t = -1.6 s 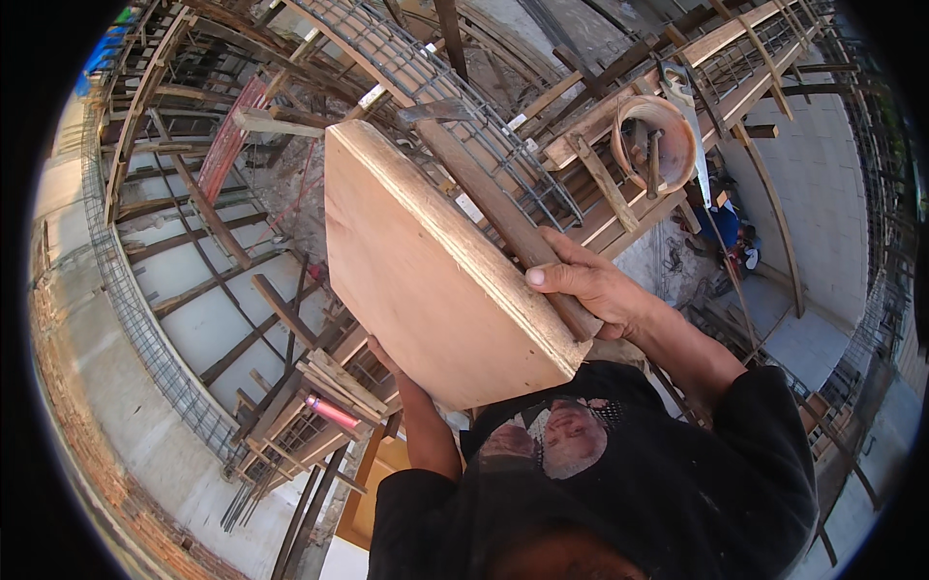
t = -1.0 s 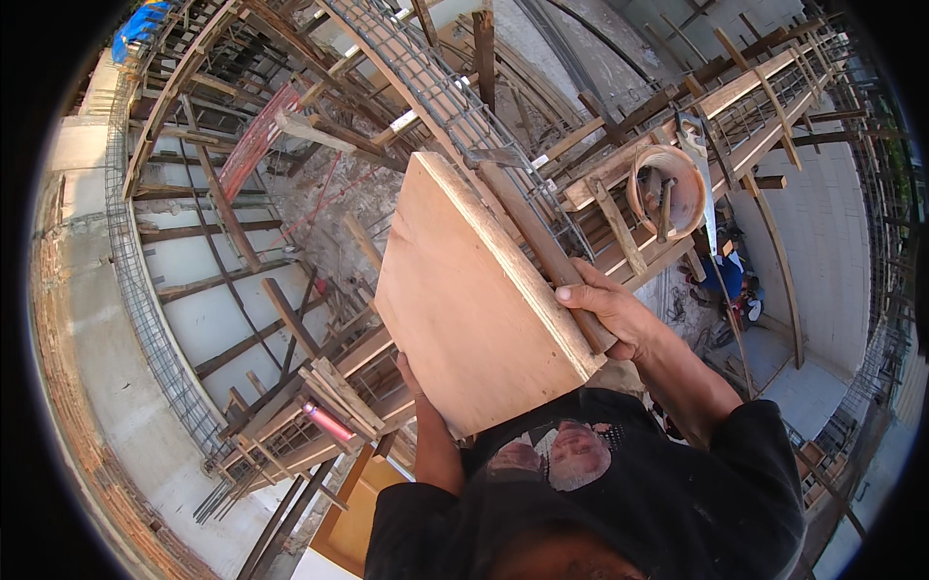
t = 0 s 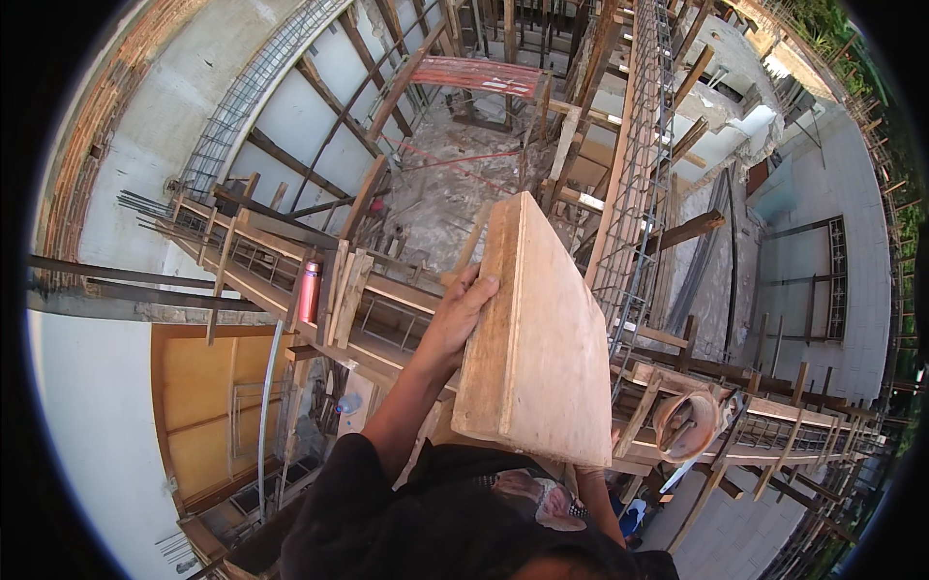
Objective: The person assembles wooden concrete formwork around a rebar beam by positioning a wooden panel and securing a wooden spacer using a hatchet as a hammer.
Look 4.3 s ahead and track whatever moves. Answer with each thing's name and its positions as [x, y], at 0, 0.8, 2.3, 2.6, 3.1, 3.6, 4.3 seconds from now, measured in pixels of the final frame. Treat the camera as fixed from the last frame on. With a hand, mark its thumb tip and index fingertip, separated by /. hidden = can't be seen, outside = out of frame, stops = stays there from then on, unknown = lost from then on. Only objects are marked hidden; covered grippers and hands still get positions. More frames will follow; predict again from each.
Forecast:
framed plywood panel: [540, 333] [546, 358] [536, 379] [531, 389] [534, 377] [531, 378] [512, 326]
wooden-handled hatchet: hidden hidden [637, 396] [623, 405] [591, 380] [581, 355] [543, 278]
left hand: [495, 275]/[502, 266] [469, 288]/[490, 295] [431, 341]/[462, 344] [424, 352]/[450, 363] [567, 356]/[556, 341] [539, 339]/[560, 349] [493, 291]/[542, 304]
right hand: [620, 424]/[596, 405] [656, 438]/[634, 419] [626, 409]/[615, 403] [607, 406]/[607, 407] [556, 384]/[566, 390] [531, 389]/[553, 380] [508, 371]/[534, 326]

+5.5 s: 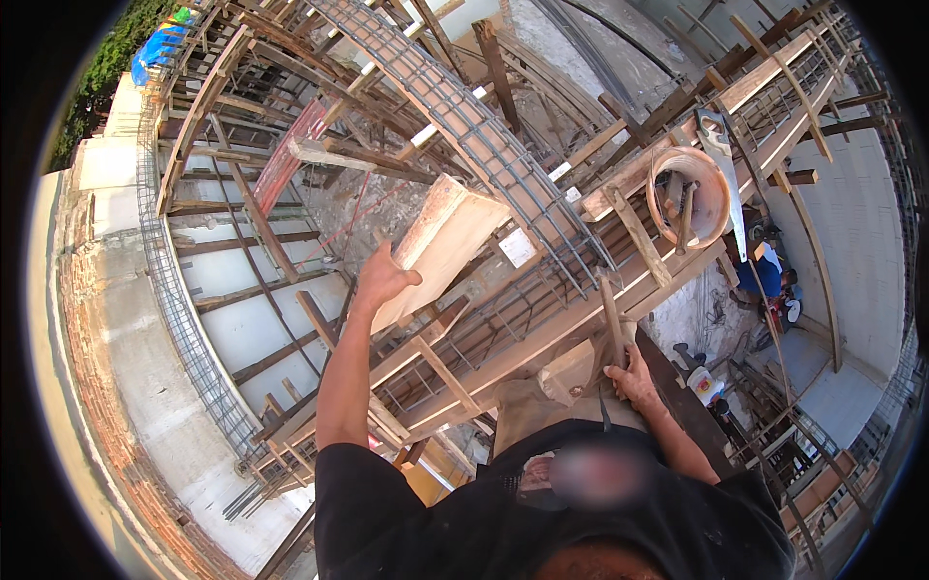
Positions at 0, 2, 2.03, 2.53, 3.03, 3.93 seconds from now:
framed plywood panel: [436, 249] [490, 272] [490, 271] [486, 266] [477, 264] [479, 263]
wooden-handled hatchet: [613, 322] [629, 337] stops
left hand: [415, 280]/[389, 246] [486, 292]/[469, 272] [487, 293]/[469, 272] [483, 291]/[460, 272] [473, 284]/[450, 270] [473, 285]/[451, 268]
right hand: [608, 370]/[620, 347] [618, 386]/[635, 369] stops

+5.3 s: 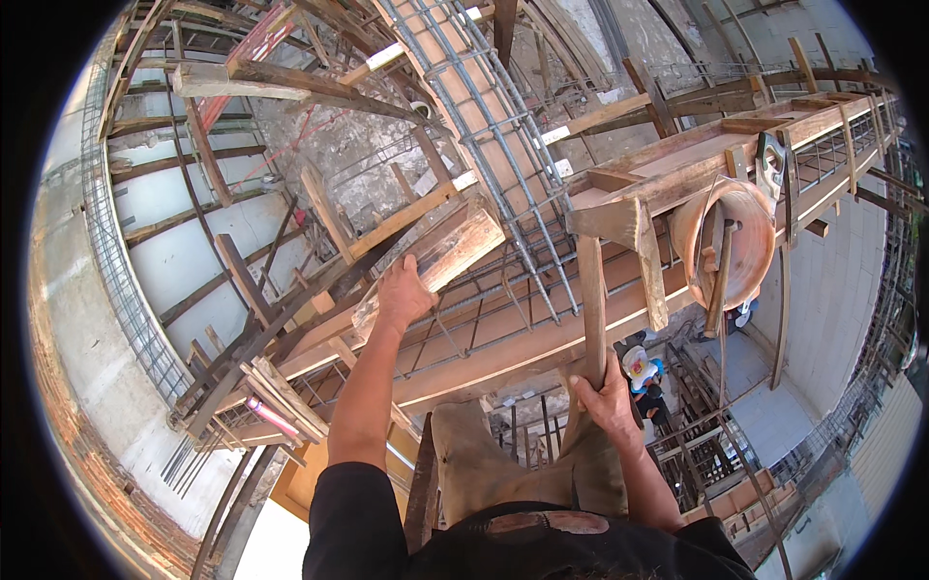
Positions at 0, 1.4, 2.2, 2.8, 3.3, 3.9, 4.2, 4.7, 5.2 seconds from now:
wooden-handled hatchet: [592, 290] [594, 259] [534, 273] [676, 159] [497, 221] [462, 216] [483, 168] [393, 119] [467, 186]
right hand: [580, 380]/[594, 359] [566, 337]/[571, 338] [547, 348]/[553, 345] [642, 183]/[653, 165] [492, 265]/[517, 233] [470, 252]/[488, 225] [500, 228]/[509, 185] [443, 159]/[438, 129] [483, 182]/[490, 180]

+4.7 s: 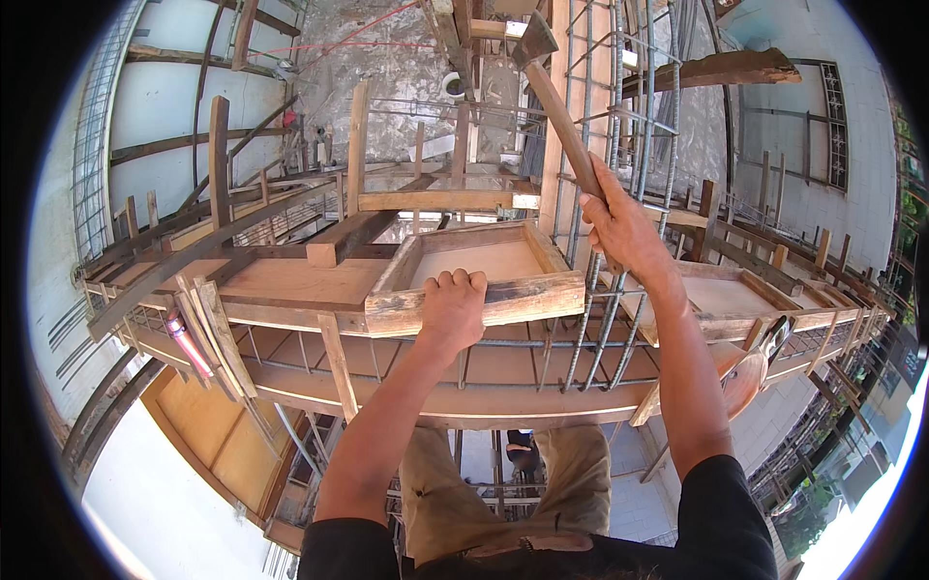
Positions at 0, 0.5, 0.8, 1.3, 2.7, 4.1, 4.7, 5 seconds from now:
wooden-handled hatchet: [562, 123] [542, 217] [541, 223] [546, 223] [552, 96] [465, 220] [414, 172] [434, 205]
left hand: [469, 312]/[470, 285] [471, 308]/[476, 282] [474, 308]/[479, 282] [476, 308]/[481, 281] [472, 312]/[477, 286] [497, 313]/[496, 276] [505, 301]/[503, 270] [506, 302]/[501, 271]
right hand: [592, 205]/[596, 168] [564, 226]/[566, 225] [563, 216]/[565, 206] [564, 230]/[566, 225] [559, 176]/[563, 159] [500, 236]/[500, 215] [428, 208]/[430, 187] [447, 207]/[453, 194]

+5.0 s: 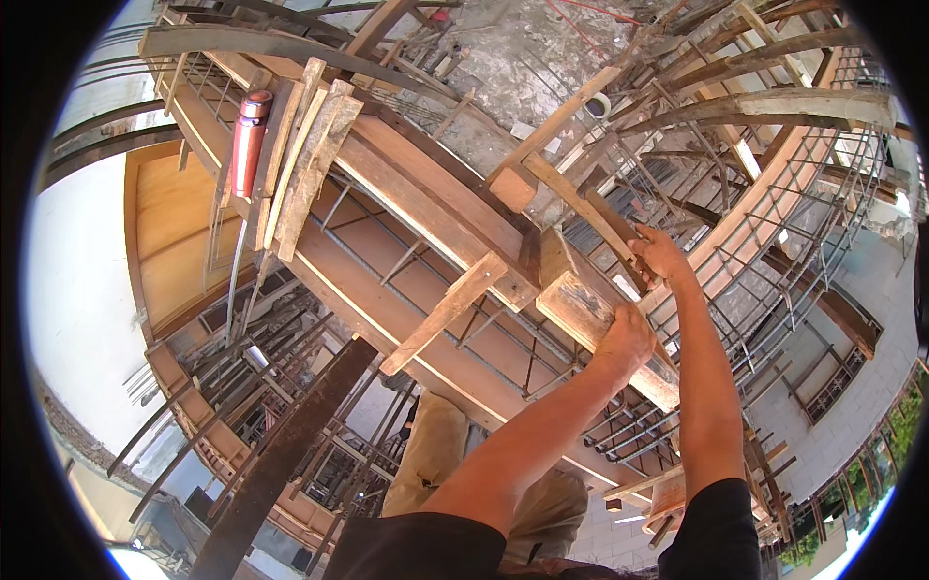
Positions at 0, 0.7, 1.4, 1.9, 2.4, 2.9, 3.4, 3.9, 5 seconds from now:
framed plywood panel: [602, 309] [606, 311] [615, 319] [617, 321] [617, 320] [609, 321] [616, 326] [610, 319] [605, 327]
wooden-handled hatchet: [620, 228] [663, 173] [749, 221] [696, 277] [695, 284] [676, 292] [713, 329] [593, 396] [612, 399]
left hand: [627, 355]/[642, 330] [620, 359]/[642, 331] [605, 356]/[624, 338] [600, 352]/[618, 333] [596, 351]/[614, 333] [588, 352]/[609, 331] [590, 345]/[615, 322] [579, 323]/[615, 295] [563, 285]/[572, 240]
right hand: [636, 243]/[637, 231] [649, 214]/[654, 201] [736, 268]/[742, 253] [701, 299]/[701, 293] [700, 313]/[695, 309] [681, 322]/[675, 324] [684, 390]/[697, 373] [546, 454]/[563, 438] [563, 437]/[575, 428]

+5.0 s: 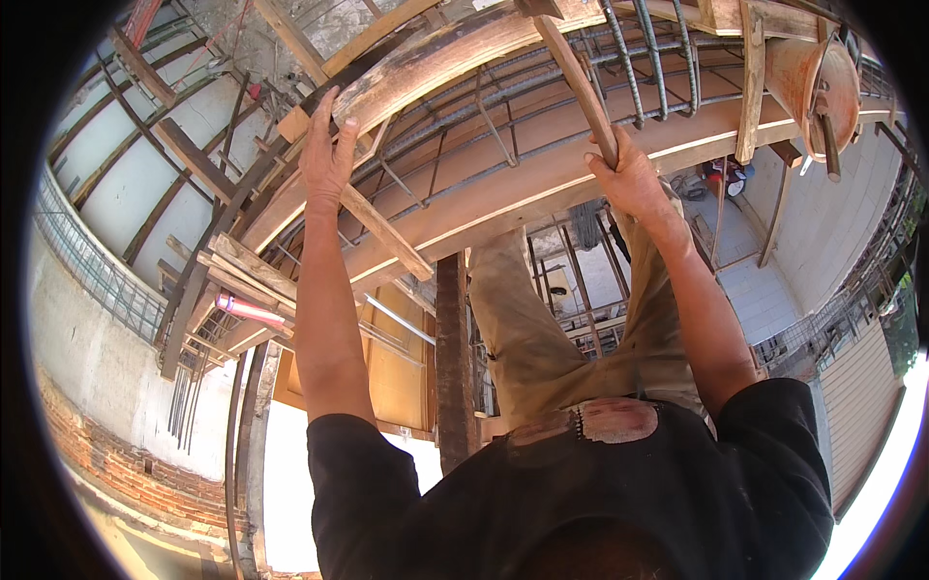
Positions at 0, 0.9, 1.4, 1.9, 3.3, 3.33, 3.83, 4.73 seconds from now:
framed plywood panel: [450, 61] [451, 54] [447, 61] [450, 64] [419, 74] [421, 73] [433, 67] [449, 63]
wooden-handled hatchet: [575, 75] outside outside outside [382, 50] [373, 41] [402, 41] outside
left hand: [350, 118]/[332, 92] [409, 133]/[352, 98] [404, 151]/[353, 105] [410, 148]/[358, 104] [427, 140]/[379, 98] [426, 142]/[378, 101] [424, 143]/[373, 100] [486, 110]/[455, 68]
right hand: [587, 158]/[595, 136] outside outside outside [409, 34]/[417, 30] [399, 31]/[407, 27] [432, 34]/[429, 25] outside

